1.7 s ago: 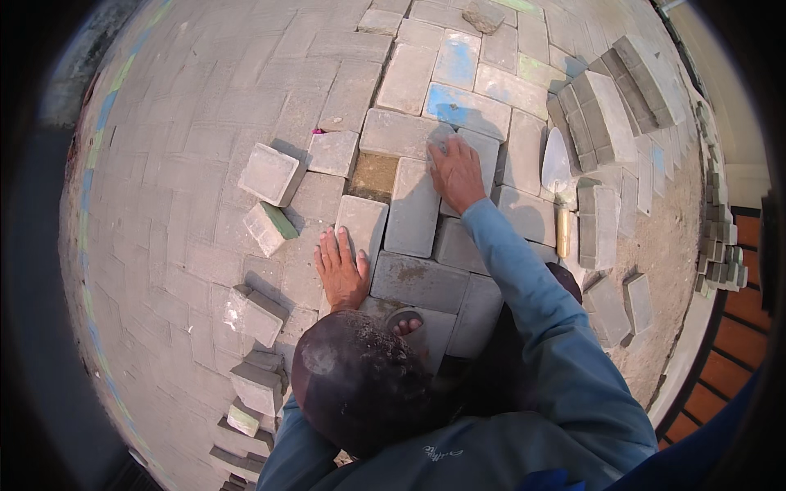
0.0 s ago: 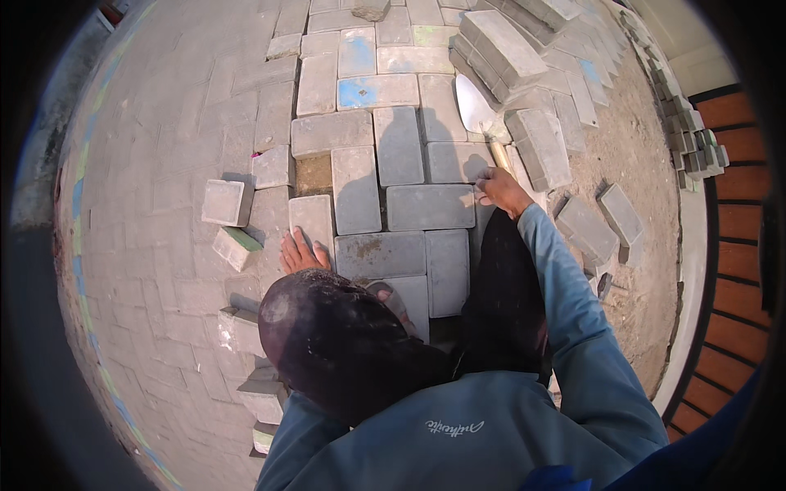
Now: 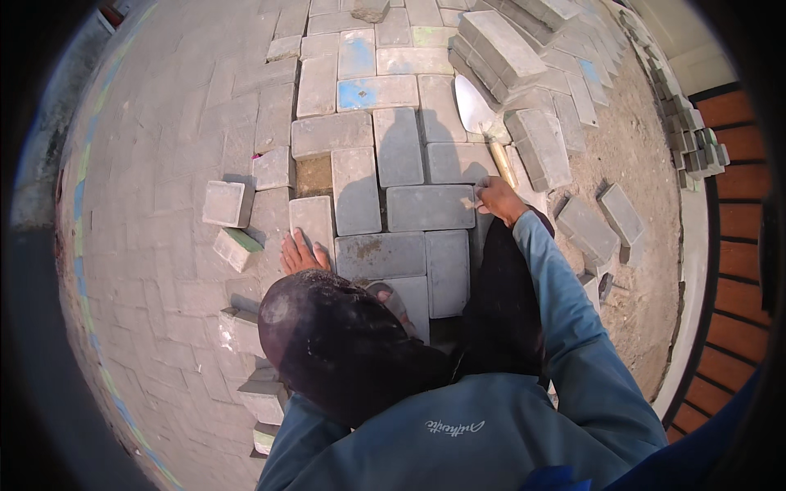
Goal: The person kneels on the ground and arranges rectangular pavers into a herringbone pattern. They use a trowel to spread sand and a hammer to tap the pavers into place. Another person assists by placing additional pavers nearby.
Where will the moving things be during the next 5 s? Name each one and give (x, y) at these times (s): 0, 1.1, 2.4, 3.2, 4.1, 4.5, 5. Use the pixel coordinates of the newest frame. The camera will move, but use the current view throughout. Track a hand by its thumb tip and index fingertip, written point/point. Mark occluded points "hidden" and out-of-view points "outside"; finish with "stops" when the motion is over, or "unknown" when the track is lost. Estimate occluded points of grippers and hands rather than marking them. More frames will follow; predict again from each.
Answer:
gray rectangular paver: hidden (487, 205) (488, 224) (524, 251) stops
left hand: (310, 247)/(291, 232) (447, 228)/(441, 189) (428, 217)/(427, 186) (394, 221)/(374, 200) (402, 223)/(387, 196) (393, 217)/(370, 202) (399, 211)/(382, 201)
right hand: (468, 195)/(468, 196) (454, 241)/(463, 224) (476, 265)/(512, 228) (461, 196)/(466, 200) (453, 204)/(456, 202) (449, 207)/(461, 211) (448, 204)/(451, 208)

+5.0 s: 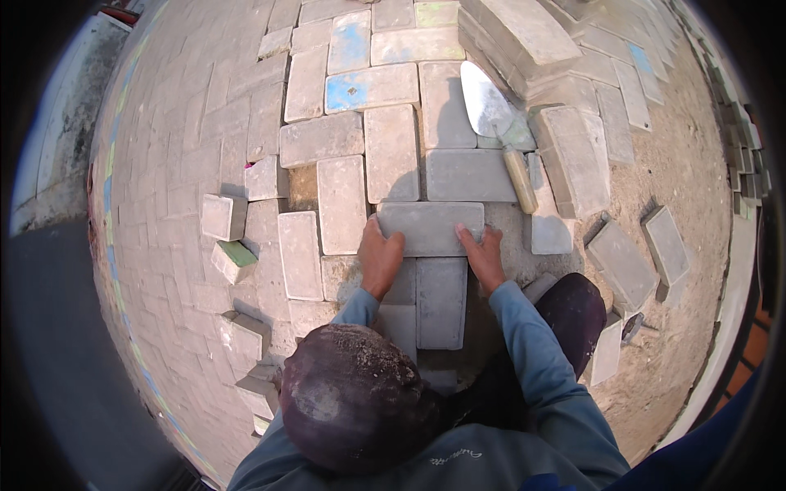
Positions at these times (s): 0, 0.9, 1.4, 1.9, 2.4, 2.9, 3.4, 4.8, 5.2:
trowel with wooden handle: (502, 135) (502, 135) (502, 135) (502, 135) (502, 135) (510, 130) (445, 235) (415, 272) (415, 272)
gray rectangular paver: (621, 264) (621, 264) (621, 264) (621, 264) (626, 269) (633, 277) (633, 277) hidden hidden
gray rectangular paver: (549, 209) (549, 209) (549, 209) (549, 209) (549, 209) (549, 209) (549, 209) (547, 188) (585, 193)
left hand: (397, 232)/(383, 217) (399, 250)/(365, 220) (396, 221)/(370, 193) (388, 205)/(367, 176) (403, 212)/(388, 180) (404, 219)/(391, 188) (334, 215)/(327, 194) (338, 234)/(318, 212) (340, 234)/(321, 211)
right hand: (459, 225)/(468, 225) (455, 235)/(465, 228) (463, 226)/(474, 226) (454, 228)/(468, 224) (613, 278)/(612, 273) (510, 180)/(526, 164) (473, 272)/(483, 244) (516, 223)/(563, 185) (591, 210)/(621, 178)

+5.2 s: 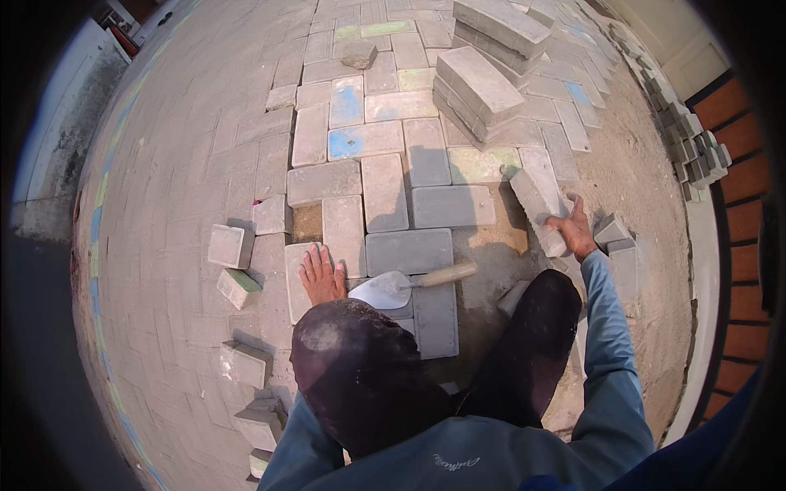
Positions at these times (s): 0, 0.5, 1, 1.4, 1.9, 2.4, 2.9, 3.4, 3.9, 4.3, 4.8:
gray rectangular paver: (542, 211) (586, 192) stops
gray rectangular paver: (539, 168) (534, 173) (544, 187) (544, 187) (544, 187) (544, 187) (544, 187) (544, 187) (537, 182) stops
right hand: (547, 219)/(569, 192) (523, 192)/(533, 172) (482, 198)/(487, 203) (474, 200)/(484, 199) (474, 200)/(489, 202) (391, 205)/(393, 181) (397, 200)/(396, 180) (477, 201)/(491, 202) (546, 177)/(546, 165) (456, 168)/(467, 153) (411, 139)/(415, 121)

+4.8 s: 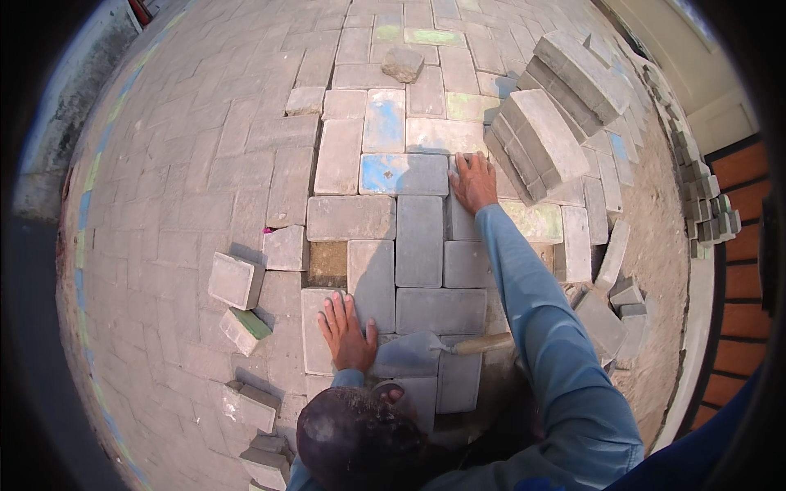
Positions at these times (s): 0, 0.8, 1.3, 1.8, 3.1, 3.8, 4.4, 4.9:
left hand: (370, 323)/(345, 297) (373, 323)/(348, 298) (378, 326)/(354, 302) (383, 330)/(360, 305) unknown
right hand: (450, 175)/(457, 154) (432, 165)/(445, 163) (401, 136)/(412, 129) (327, 136)/(337, 123) (323, 138)/(332, 121) (323, 162)/(348, 123) (319, 164)/(353, 123) (322, 154)/(357, 121)

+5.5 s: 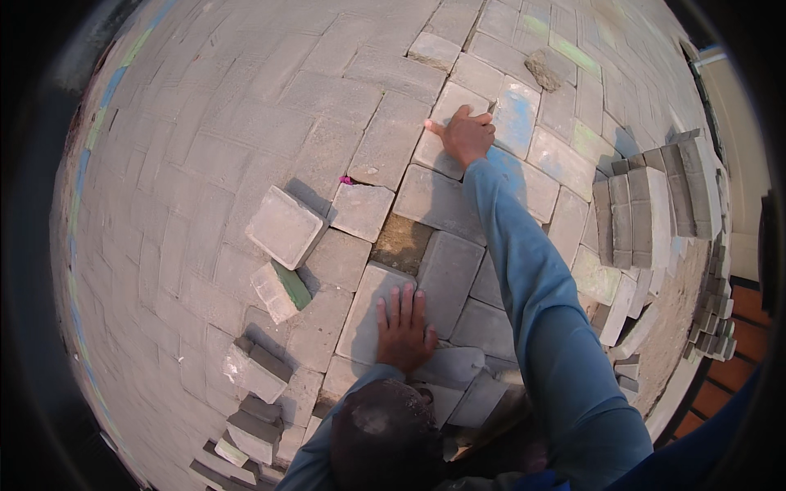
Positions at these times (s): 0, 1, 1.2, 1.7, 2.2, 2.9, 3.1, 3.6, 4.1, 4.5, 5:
trowel with wooden handle: (483, 369) (483, 369) (483, 369) (486, 368) (571, 303) (552, 267) (572, 270) (573, 259) (554, 233) (554, 229) (560, 230)
gray rectangular paver: hidden (571, 241) (571, 241) (571, 241) (571, 241) (571, 241) (571, 241) (571, 241) (566, 226) stops
left hand: (430, 328)/(418, 293) (420, 328)/(408, 294) (423, 326)/(411, 291) (419, 313)/(409, 280) (412, 308)/(407, 280) (415, 313)/(407, 282) stops
right hand: (423, 123)/(468, 111) (532, 198)/(542, 200) (537, 193)/(547, 197) (493, 376)/(502, 353) (561, 303)/(554, 304) (537, 274)/(539, 274) (560, 285)/(559, 275) (562, 274)/(563, 264) (544, 239)/(542, 239) (546, 234)/(547, 234) (554, 231)/(551, 234)

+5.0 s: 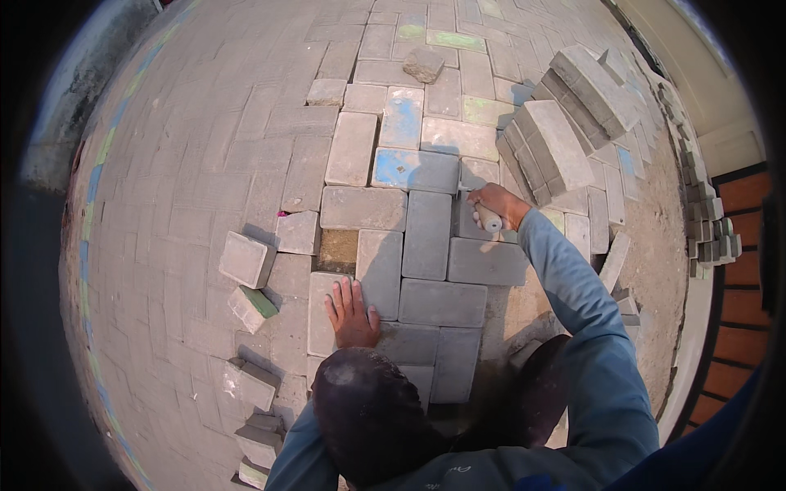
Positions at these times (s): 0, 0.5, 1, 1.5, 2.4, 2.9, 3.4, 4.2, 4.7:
trowel with wooden handle: (467, 193) (490, 224) (406, 196) (451, 297) stops
right hand: (470, 197)/(471, 201) (498, 236)/(500, 232) (416, 211)/(425, 211) (465, 293)/(468, 277) (386, 161)/(392, 147) (385, 154)/(396, 140) (402, 196)/(394, 149) (398, 187)/(392, 154) (371, 147)/(377, 122)

